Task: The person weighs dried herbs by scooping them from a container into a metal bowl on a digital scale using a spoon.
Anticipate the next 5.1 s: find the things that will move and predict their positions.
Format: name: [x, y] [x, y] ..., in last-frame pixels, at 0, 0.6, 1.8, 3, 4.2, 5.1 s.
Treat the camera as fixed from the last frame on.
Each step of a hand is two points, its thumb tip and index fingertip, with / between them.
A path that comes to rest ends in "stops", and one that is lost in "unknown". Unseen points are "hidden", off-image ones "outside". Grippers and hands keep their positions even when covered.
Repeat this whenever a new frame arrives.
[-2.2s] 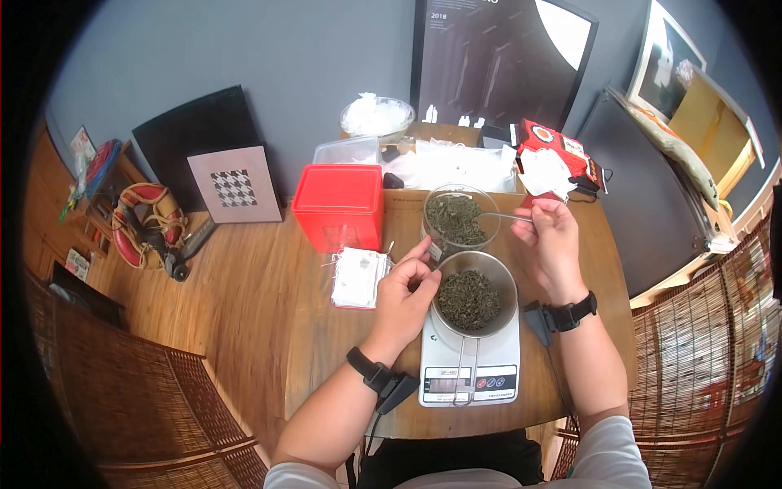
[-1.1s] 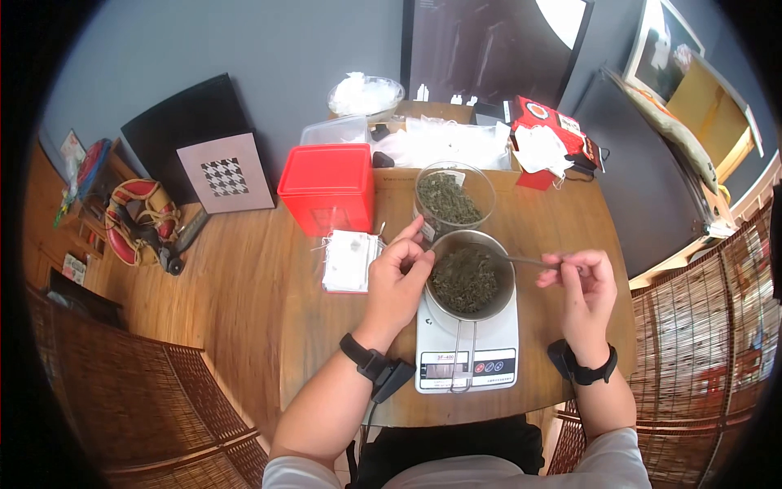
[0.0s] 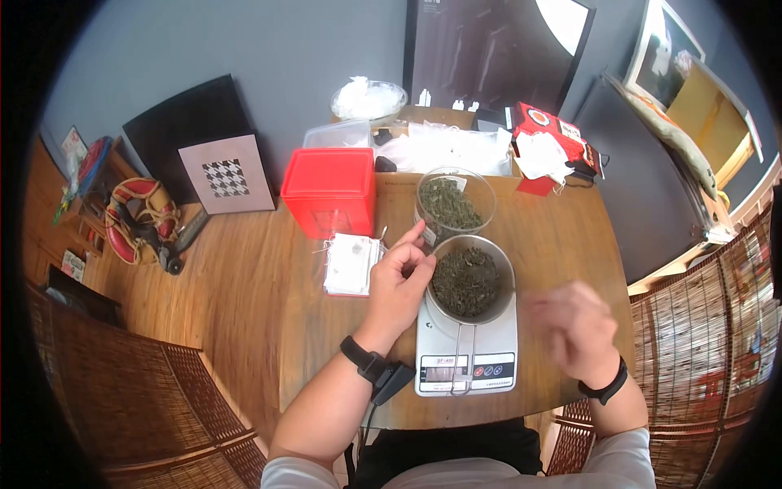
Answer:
metal spoon: [503, 292] [476, 196] [492, 195] [521, 240] [510, 206] [491, 196]
right hand: [547, 317]/[534, 317] [487, 186]/[476, 171] [526, 175]/[520, 175] [570, 222]/[564, 217] [542, 219]/[536, 202] [515, 168]/[508, 170]

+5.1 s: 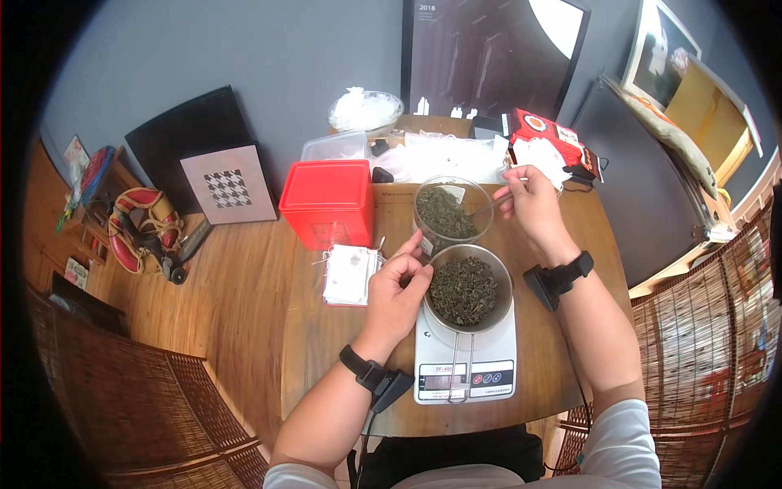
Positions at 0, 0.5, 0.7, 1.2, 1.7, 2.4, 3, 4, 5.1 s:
metal spoon: [487, 204] [489, 206] [494, 201] [500, 200] [519, 263] [512, 293] [481, 225] [485, 207] [498, 202]
right hand: [510, 175]/[504, 178] [521, 184]/[514, 183] [528, 182]/[520, 181] [538, 183]/[530, 182] [567, 249]/[561, 245] [563, 301]/[551, 294] [515, 228]/[496, 219] [508, 181]/[499, 183] [534, 189]/[524, 184]

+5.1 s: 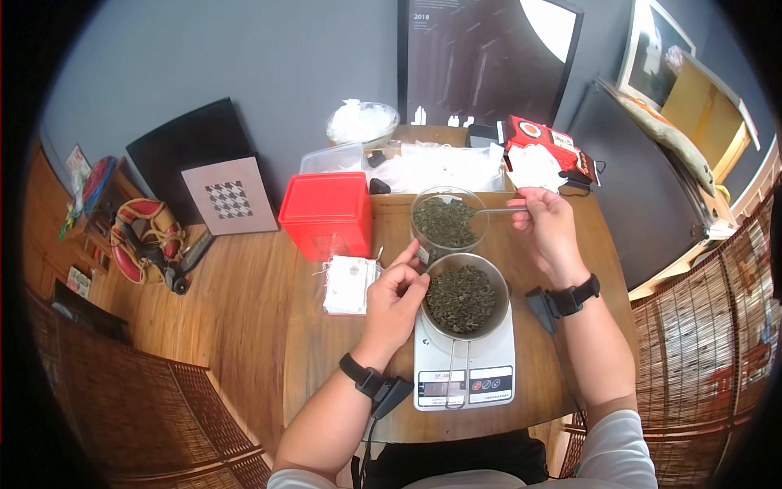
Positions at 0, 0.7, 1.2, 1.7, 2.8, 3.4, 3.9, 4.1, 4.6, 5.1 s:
metal spoon: [494, 210] [503, 284] [458, 207] [481, 216] [492, 209] [512, 259] [498, 307] [495, 280] [489, 332] [486, 299]
right hand: [529, 196]/[519, 191] [555, 289]/[539, 287] [484, 212]/[471, 204] [499, 182]/[491, 188] [527, 193]/[516, 189] [560, 236]/[547, 232] [537, 322]/[521, 312] [532, 309]/[518, 295] [527, 360]/[512, 340] [530, 317]/[511, 305]

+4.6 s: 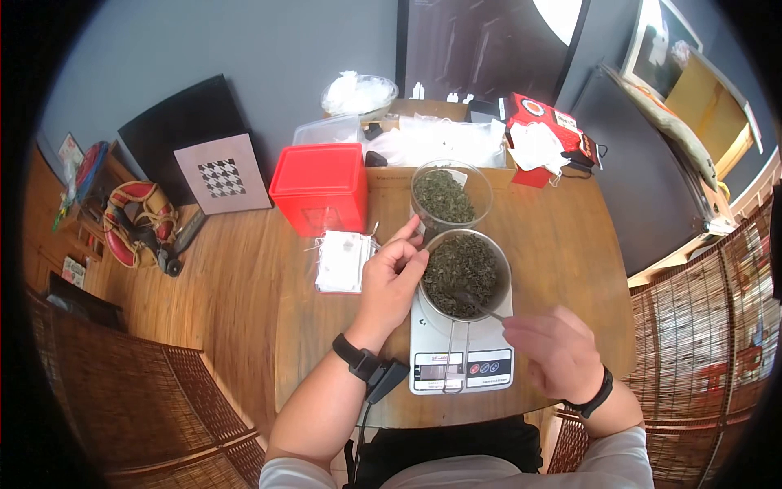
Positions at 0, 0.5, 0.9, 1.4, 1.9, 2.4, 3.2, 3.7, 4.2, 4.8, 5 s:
metal spoon: [491, 314] [488, 278] [514, 272] [498, 282] [501, 278] [476, 171] [486, 194] [492, 187] [503, 186] [518, 252] [510, 268]
right hand: [530, 345]/[516, 323] [533, 299]/[516, 285] [559, 301]/[545, 285] [538, 311]/[521, 289] [544, 282]/[525, 267] [503, 177]/[493, 164] [513, 167]/[503, 165] [529, 171]/[518, 168] [541, 168]/[529, 167] [576, 245]/[565, 237] [562, 289]/[549, 282]

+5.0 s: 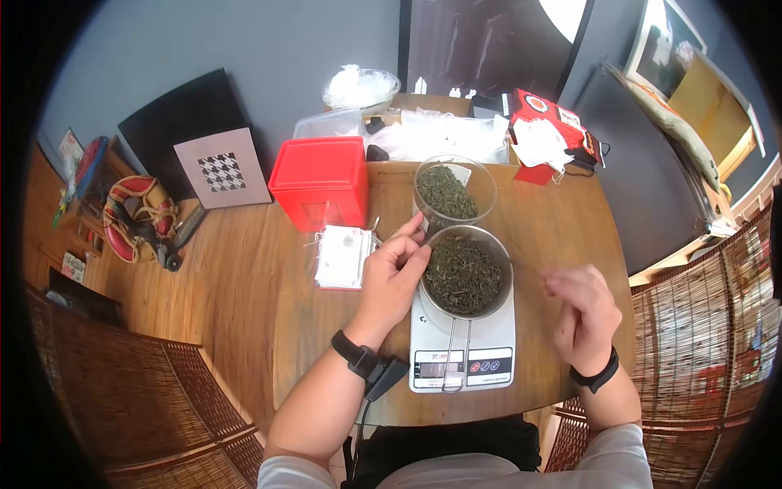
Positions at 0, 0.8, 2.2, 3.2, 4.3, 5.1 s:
metal spoon: [513, 265] [507, 199] [497, 184] [507, 259] [513, 279] [493, 279]
right hand: [566, 287]/[552, 280] [545, 212]/[533, 197] [536, 165]/[524, 164] [558, 273]/[548, 266] [549, 298]/[539, 284] [543, 301]/[528, 285]

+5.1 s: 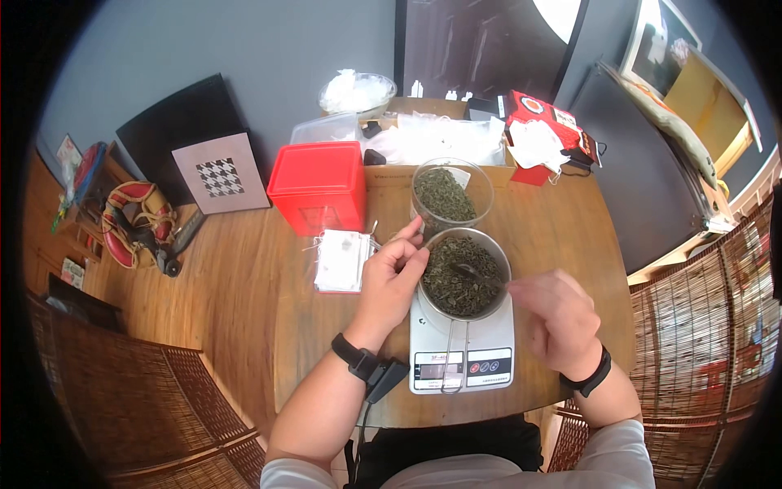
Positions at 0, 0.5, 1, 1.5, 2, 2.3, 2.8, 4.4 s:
metal spoon: [491, 280] [516, 274] [508, 279] [508, 262] [476, 209] [490, 206] stops
metal bowl with wire handle: [464, 275] [464, 275] [464, 275] [464, 275] [464, 275] [464, 275] [522, 284] [692, 339]
white digital kitchen scale: [462, 335] [462, 335] [462, 335] [462, 335] [462, 335] [462, 335] [517, 344] [665, 393]
left hand: [424, 252]/[419, 265] [425, 252]/[420, 265] [423, 251]/[421, 266] [424, 251]/[420, 264] [425, 247]/[423, 267] [412, 236]/[421, 249] [483, 282]/[481, 269] outside
right hand: [540, 301]/[525, 285] [562, 287]/[553, 278] [551, 302]/[539, 288] [559, 267]/[548, 256] [498, 201]/[498, 187] [563, 279]/[564, 252] [564, 328]/[554, 303] unknown

